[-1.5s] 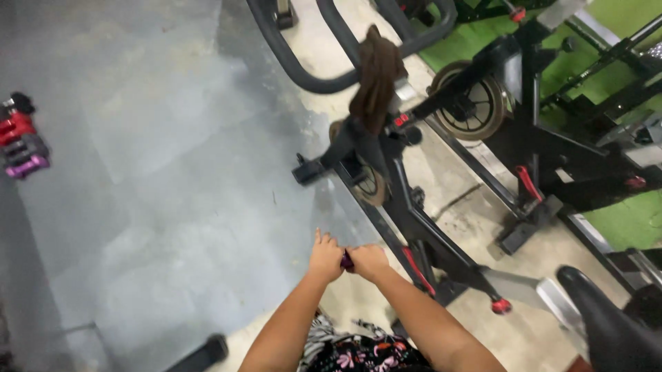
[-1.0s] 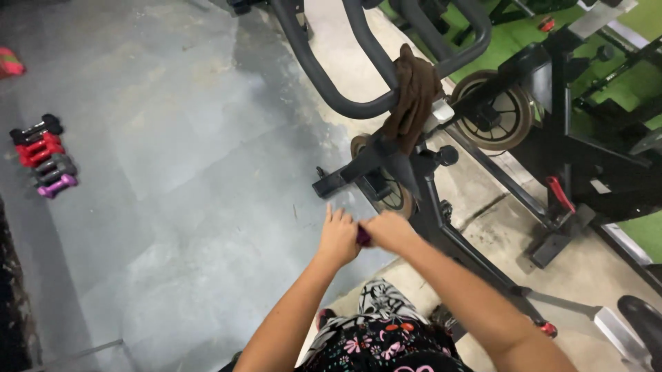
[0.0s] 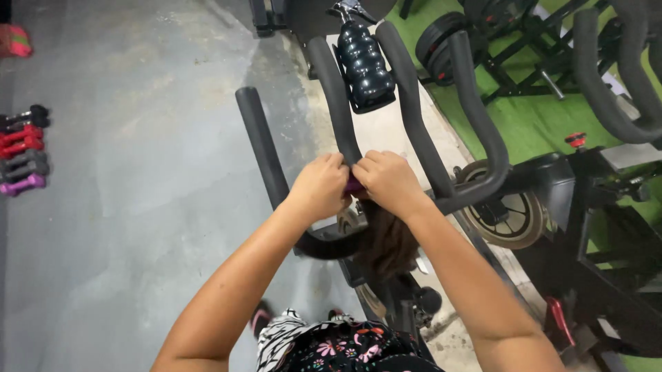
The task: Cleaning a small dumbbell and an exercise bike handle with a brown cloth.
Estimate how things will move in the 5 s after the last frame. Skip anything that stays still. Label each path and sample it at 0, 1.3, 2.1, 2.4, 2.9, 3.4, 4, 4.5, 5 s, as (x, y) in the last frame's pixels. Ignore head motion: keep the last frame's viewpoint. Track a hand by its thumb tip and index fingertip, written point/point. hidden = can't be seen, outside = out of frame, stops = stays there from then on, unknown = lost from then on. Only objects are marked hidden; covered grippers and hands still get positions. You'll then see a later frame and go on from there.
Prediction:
small purple dumbbell: (355, 185) (362, 165) (364, 168) (356, 167) (360, 173) (365, 171) (356, 169) stops
brown cloth: (391, 240) (410, 212) (448, 222) (400, 214) (393, 220) (399, 221) (385, 210) (393, 235) (416, 230)
left hand: (346, 197)/(342, 182) (345, 170)/(343, 144) (345, 172)/(342, 149) (344, 173)/(342, 148) (345, 174)/(346, 148) (348, 170)/(346, 147) (345, 169)/(342, 149) stops
right hand: (361, 192)/(362, 180) (391, 210)/(409, 203) (500, 203)/(487, 225) (372, 157)/(383, 150) (378, 152)/(389, 163) (392, 161)/(392, 165) (389, 164)/(400, 152) (424, 176)/(422, 183) (469, 197)/(452, 184)

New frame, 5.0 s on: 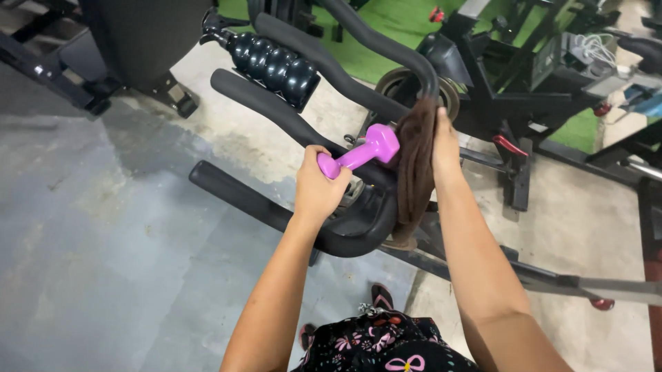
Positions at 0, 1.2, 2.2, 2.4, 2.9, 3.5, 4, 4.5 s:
small purple dumbbell: (358, 156) (362, 156) (336, 180) (337, 172) (392, 157) (372, 156) (360, 159) (346, 155)
brown cloth: (413, 165) (395, 160) (389, 151) (399, 158) (391, 194) (372, 205) (372, 210) (378, 198)
left hand: (345, 166)/(326, 153) (351, 169)/(337, 148) (314, 157)/(306, 134) (311, 153)/(303, 134) (340, 162)/(325, 136) (356, 169)/(348, 156) (362, 180)/(347, 153) (356, 166)/(339, 150)
right hand: (439, 110)/(417, 110) (390, 106)/(377, 110) (350, 200)/(335, 145) (343, 178)/(335, 146) (364, 157)/(373, 139) (379, 139)/(368, 138) (370, 149)/(362, 146) (385, 151)/(360, 153)

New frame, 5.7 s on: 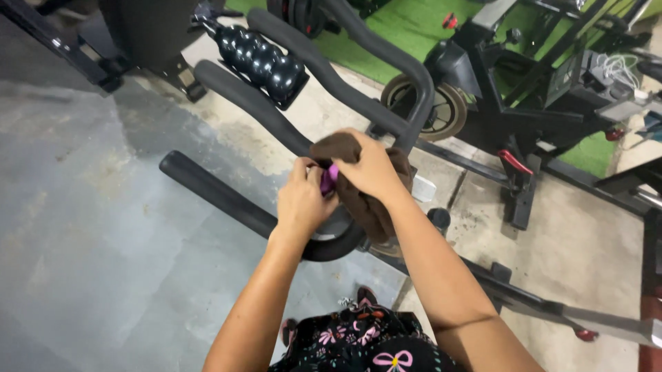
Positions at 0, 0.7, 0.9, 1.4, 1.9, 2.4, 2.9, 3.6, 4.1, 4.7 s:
small purple dumbbell: (331, 178) (333, 175) (333, 174) (334, 174) (339, 173) (326, 185) (331, 185) (301, 182) (312, 186) (320, 172)
brown cloth: (362, 196) (364, 184) (371, 186) (381, 178) (385, 172) (359, 198) (361, 197) (350, 176) (373, 182) (362, 188)
left hand: (339, 190)/(322, 173) (331, 201)/(305, 159) (330, 199)/(307, 159) (329, 196)/(304, 156) (333, 198)/(305, 156) (329, 207)/(303, 162) (325, 207)/(306, 182) (308, 174)/(301, 166) (305, 166)/(307, 172) (301, 163)/(290, 155)
right hand: (335, 166)/(335, 138) (353, 146)/(351, 127) (364, 131)/(356, 128) (344, 130)/(340, 141) (403, 103)/(387, 112) (338, 156)/(339, 136) (347, 139)/(363, 133) (321, 138)/(331, 128) (319, 177)/(324, 148) (350, 151)/(359, 126)

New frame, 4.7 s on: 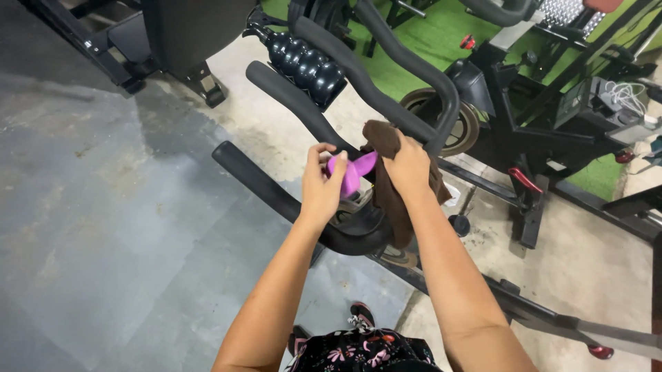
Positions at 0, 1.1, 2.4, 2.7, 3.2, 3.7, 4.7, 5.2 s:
brown cloth: (393, 186) (404, 170) (401, 166) (401, 172) (390, 182) (390, 186) (389, 173) (481, 160)
left hand: (347, 156)/(333, 149) (354, 157)/(344, 169) (339, 150)/(340, 165) (340, 151)/(338, 166) (348, 162)/(335, 165) (362, 178)/(339, 162) (362, 173)/(338, 162) (355, 160)/(340, 169)
right hand: (384, 151)/(395, 127) (413, 126)/(424, 117) (400, 129)/(403, 130) (416, 145)/(435, 129) (377, 137)/(374, 122) (363, 150)/(365, 148) (390, 162)/(395, 135) (495, 134)/(508, 121)

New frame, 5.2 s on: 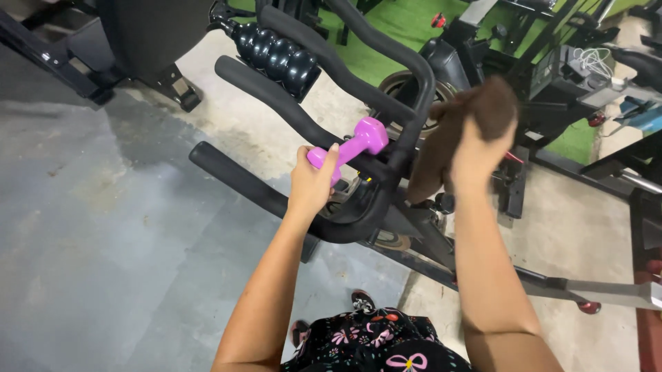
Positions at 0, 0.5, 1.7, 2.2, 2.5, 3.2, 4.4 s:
small purple dumbbell: (349, 150) (348, 151) (363, 151) (365, 189) (307, 246) outside (125, 331)
brown cloth: (460, 134) (398, 137) (411, 145) (411, 145) (411, 145) hidden hidden
left hand: (337, 147)/(323, 158) (337, 149)/(321, 157) (368, 176)/(329, 132) (371, 221)/(348, 197) (310, 289)/(276, 272) outside (117, 326)/(121, 325)
right hand: (472, 107)/(483, 93) (392, 131)/(403, 108) (347, 164)/(344, 155) (345, 190)/(346, 185) (299, 246)/(292, 240) outside (111, 333)/(112, 333)

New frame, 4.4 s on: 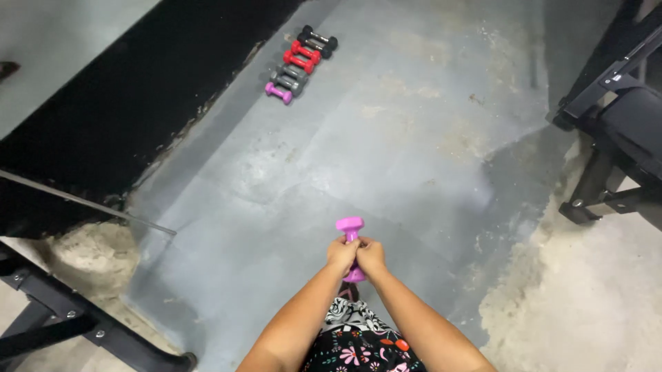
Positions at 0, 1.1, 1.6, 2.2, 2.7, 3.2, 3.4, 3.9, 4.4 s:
small purple dumbbell: (353, 249) (417, 148) (419, 107) (411, 84) (360, 71) (338, 69) (330, 56) (325, 45) (308, 50)
left hand: (358, 241)/(357, 239) (424, 141)/(421, 142) (424, 95)/(418, 98) (414, 74)/(407, 77) (362, 62)/(355, 67) (337, 58)/(328, 66) (327, 45)/(322, 53) (319, 41)/(315, 48) (303, 58)/(304, 68)
right hand: (353, 244)/(352, 239) (416, 143)/(418, 143) (417, 104)/(416, 103) (407, 83)/(404, 83) (357, 69)/(355, 70) (333, 66)/(332, 67) (325, 54)/(324, 56) (322, 48)/(321, 53) (303, 48)/(305, 50)

